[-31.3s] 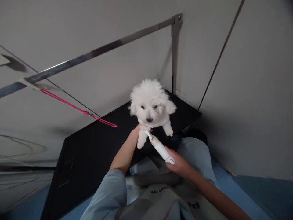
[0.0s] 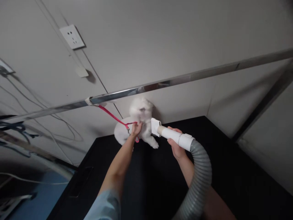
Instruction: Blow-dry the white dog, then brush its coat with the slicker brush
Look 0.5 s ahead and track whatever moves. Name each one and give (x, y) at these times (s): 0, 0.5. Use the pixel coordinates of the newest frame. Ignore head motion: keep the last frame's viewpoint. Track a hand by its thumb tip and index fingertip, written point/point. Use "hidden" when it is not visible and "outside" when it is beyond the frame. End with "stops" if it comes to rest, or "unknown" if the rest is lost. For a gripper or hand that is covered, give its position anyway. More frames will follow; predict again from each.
small white dog: (140, 124) (132, 134)
grey dryer hose with white nozzle: (183, 141) (169, 132)
pink grooming leash: (117, 120) (108, 134)
left hand: (142, 121)/(143, 122) (135, 138)/(136, 136)
right hand: (167, 136)/(174, 129) (157, 135)/(160, 126)

